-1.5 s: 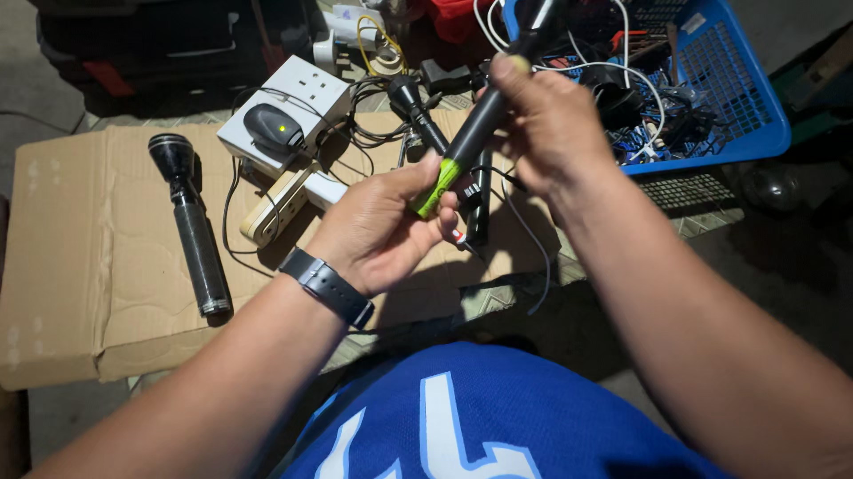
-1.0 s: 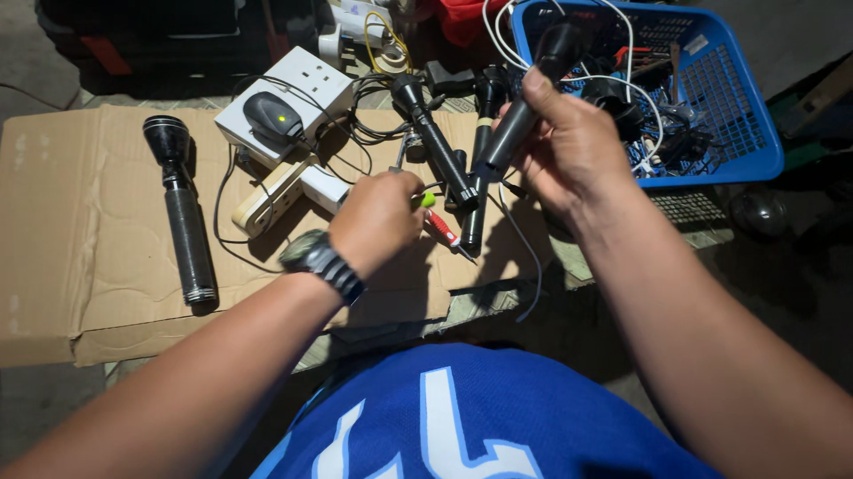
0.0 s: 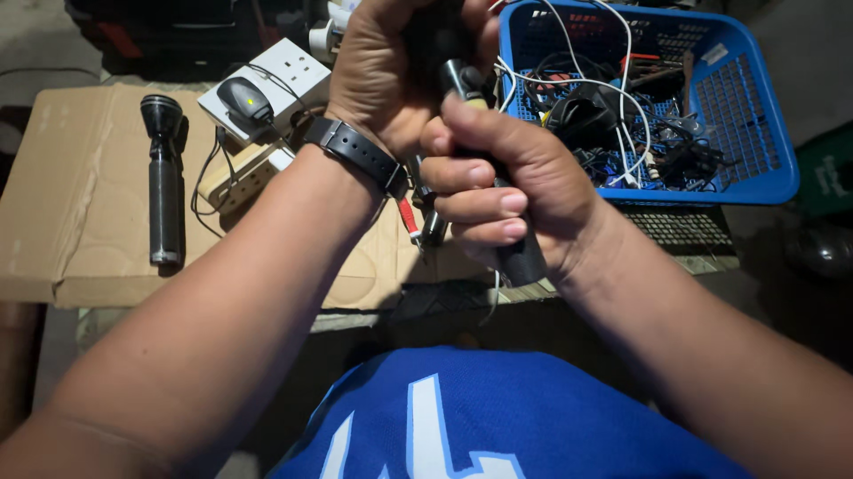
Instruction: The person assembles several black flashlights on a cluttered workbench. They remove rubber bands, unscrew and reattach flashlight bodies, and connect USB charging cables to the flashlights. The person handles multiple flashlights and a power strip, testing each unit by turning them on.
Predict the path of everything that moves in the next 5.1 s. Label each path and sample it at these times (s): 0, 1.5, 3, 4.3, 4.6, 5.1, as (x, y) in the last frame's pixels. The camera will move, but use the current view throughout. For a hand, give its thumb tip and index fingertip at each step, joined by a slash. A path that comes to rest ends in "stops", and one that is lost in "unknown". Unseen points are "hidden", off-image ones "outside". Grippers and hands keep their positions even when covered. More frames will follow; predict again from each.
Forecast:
black flashlight with tan band: (482, 144) (143, 220) (299, 92) (297, 159) (328, 166) (369, 170)
left hand: outside (310, 34)/(352, 49) (429, 83)/outside (293, 51)/(326, 84) (341, 94)/(361, 122) (395, 160)/(411, 195)
right hand: (466, 104)/(456, 145) (302, 148)/(362, 186) (374, 178)/(382, 152) (379, 142)/(356, 206) (392, 180)/(384, 227) (404, 196)/(395, 227)

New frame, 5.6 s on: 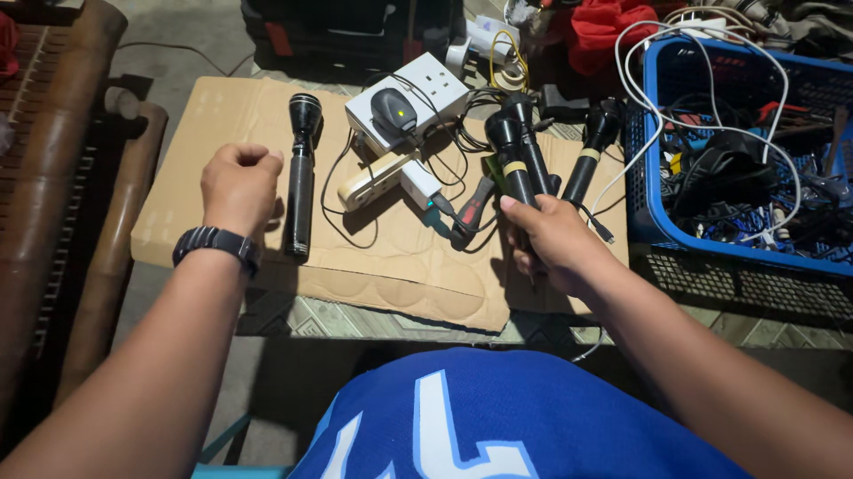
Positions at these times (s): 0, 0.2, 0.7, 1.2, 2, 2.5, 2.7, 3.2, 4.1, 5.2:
black flashlight with tan band: (520, 186) (511, 187) (480, 186) (462, 186) (462, 186) (462, 186) (462, 186) (462, 186) (489, 174) (531, 191)
black flashlight with silver rings: (301, 176) (301, 176) (281, 178) (243, 179) (289, 160) (295, 158) (301, 156) (296, 182) (297, 158) (311, 164)
thin black charging cable: (323, 206) (323, 206) (323, 206) (337, 199) (351, 213) (352, 222) (342, 223) (276, 178) stops
left hand: (279, 157)/(269, 156) (292, 159)/(265, 151) (301, 160)/(300, 161) (272, 136)/(308, 142) (310, 120)/(340, 133) (318, 122)/(338, 136) (319, 121)/(334, 135) (335, 160)/(335, 166) (298, 149)/(275, 150) (273, 144)/(265, 162)
right hand: (503, 202)/(514, 222) (505, 196)/(512, 214) (486, 224)/(519, 201) (372, 167)/(381, 148) (337, 130)/(336, 139) (328, 130)/(344, 140) (337, 136)/(361, 144) (401, 245)/(410, 222) (481, 198)/(507, 180) (511, 208)/(506, 203)

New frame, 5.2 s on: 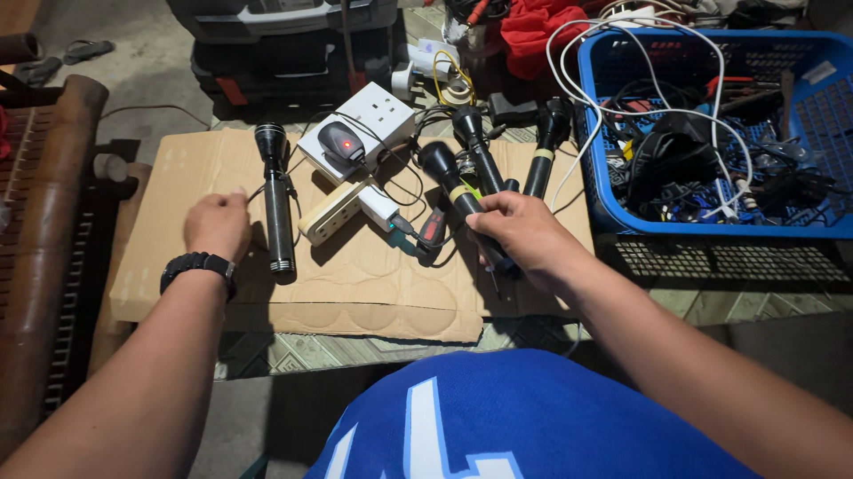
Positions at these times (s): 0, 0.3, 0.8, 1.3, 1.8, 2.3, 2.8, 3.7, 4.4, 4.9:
black flashlight with tan band: (468, 205) (474, 199) (478, 201) (494, 190) (475, 209) (414, 248) (446, 218) (471, 181) (478, 189) (474, 169)
left hand: (241, 187)/(237, 206) (282, 156)/(272, 173) (454, 172)/(463, 192) (448, 161)/(452, 167) (469, 183)/(465, 189) (482, 207)/(480, 227) (474, 173)/(487, 182) (496, 192)/(495, 152) (517, 217)/(492, 142) (496, 191)/(493, 144)
right hand: (469, 219)/(467, 214) (469, 231)/(464, 215) (461, 247)/(463, 217) (474, 239)/(468, 227) (477, 203)/(472, 217) (515, 190)/(463, 239) (465, 239)/(450, 239) (462, 253)/(448, 237) (458, 235)/(446, 221) (463, 258)/(455, 248)

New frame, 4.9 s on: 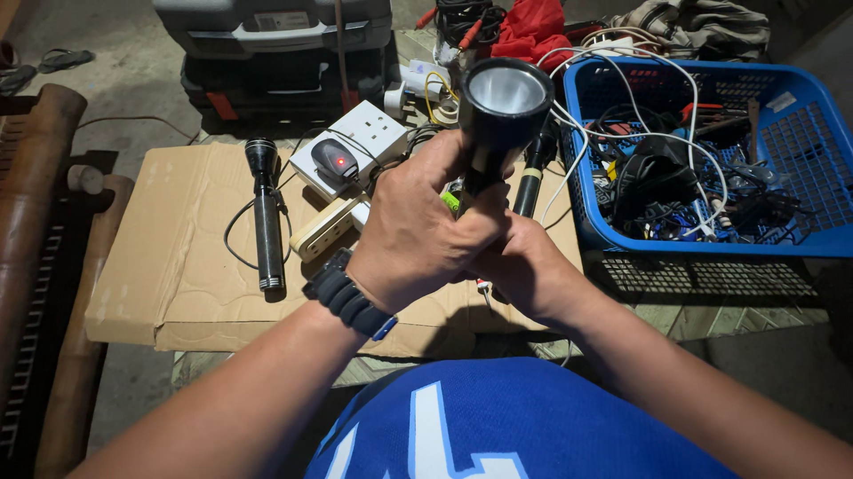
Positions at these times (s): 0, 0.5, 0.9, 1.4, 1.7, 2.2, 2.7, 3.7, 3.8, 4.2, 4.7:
black flashlight with tan band: (485, 170) (415, 195) (373, 223) (376, 216) (400, 202) (438, 162) (443, 162) (456, 151) (457, 150) (465, 151) (466, 155)
black power adapter: hidden hidden (491, 127) (499, 111) (504, 120) (492, 131) (501, 130) (511, 130) (512, 126) (522, 115) (516, 117)
left hand: (497, 196)/(494, 152) (439, 162)/(440, 177) (391, 196)/(396, 205) (391, 186)/(395, 200) (415, 171)/(415, 185) (464, 136)/(454, 136) (468, 138)/(457, 140) (479, 108)/(476, 124) (479, 103)/(476, 122) (483, 95)/(471, 116) (477, 95)/(476, 120)
right hand: (458, 264)/(450, 253) (503, 160)/(499, 130) (505, 152)/(490, 110) (490, 95)/(503, 99) (511, 92)/(503, 117) (520, 108)/(478, 127) (533, 111)/(483, 132) (541, 122)/(493, 135) (561, 107)/(502, 129) (556, 100)/(514, 117) (541, 107)/(494, 132)

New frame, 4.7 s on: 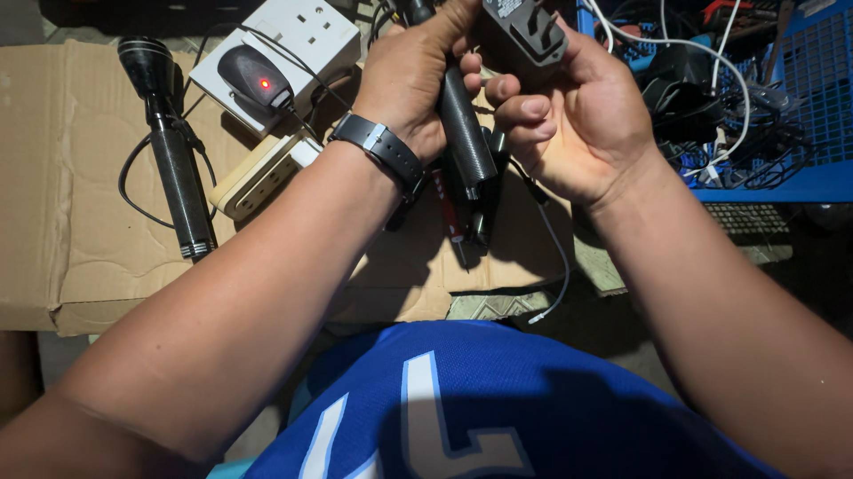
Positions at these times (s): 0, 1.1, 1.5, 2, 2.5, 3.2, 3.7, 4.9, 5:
black flashlight with tan band: (449, 82) (439, 102) stops
black power adapter: (524, 29) (507, 59) (508, 55) (508, 57) stops
left hand: outside/(463, 31) (456, 19)/(443, 40) (462, 13)/(445, 49) (462, 12)/(435, 47) (464, 20)/(444, 52) (466, 18)/(445, 49) (466, 17)/(448, 48) (469, 18)/(454, 45) (470, 15)/(456, 45)
right hand: (556, 15)/(490, 51) (535, 45)/(470, 86) (539, 50)/(471, 83) (539, 48)/(470, 84) (548, 48)/(481, 77) (550, 47)/(479, 75) (551, 44)/(470, 82) (550, 50)/(479, 74) (552, 46)/(479, 72)

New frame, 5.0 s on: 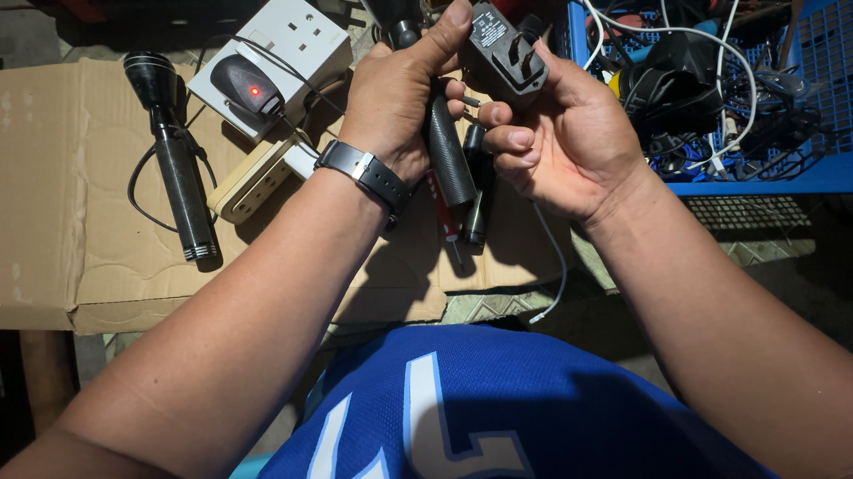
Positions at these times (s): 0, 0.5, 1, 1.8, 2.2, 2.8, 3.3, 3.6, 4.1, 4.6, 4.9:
black flashlight with tan band: (433, 101) (426, 97) (423, 115) (424, 120) (420, 123) (425, 136) (420, 134) (427, 126) (489, 107) (501, 173) (497, 174)
black power adapter: (505, 53) (498, 61) (497, 60) (483, 86) (485, 86) (485, 90) (488, 91) (490, 96) hidden hidden hidden
left hand: (457, 8)/(448, 39) (450, 10)/(447, 44) (424, 54)/(439, 75) (422, 65)/(441, 85) (425, 69)/(435, 86) (429, 85)/(445, 103) (423, 85)/(441, 103) (428, 70)/(448, 94) (482, 56)/(485, 87) (448, 62)/(466, 75) (434, 66)/(446, 90)
right hand: (547, 35)/(472, 66) (538, 45)/(497, 67) (500, 62)/(499, 66) (482, 92)/(491, 88) (484, 94)/(492, 89) (481, 96)/(488, 84) (479, 102)/(501, 70) (478, 91)/(490, 54) (485, 90)/(461, 64) (482, 124)/(470, 143) (479, 143)/(461, 145)

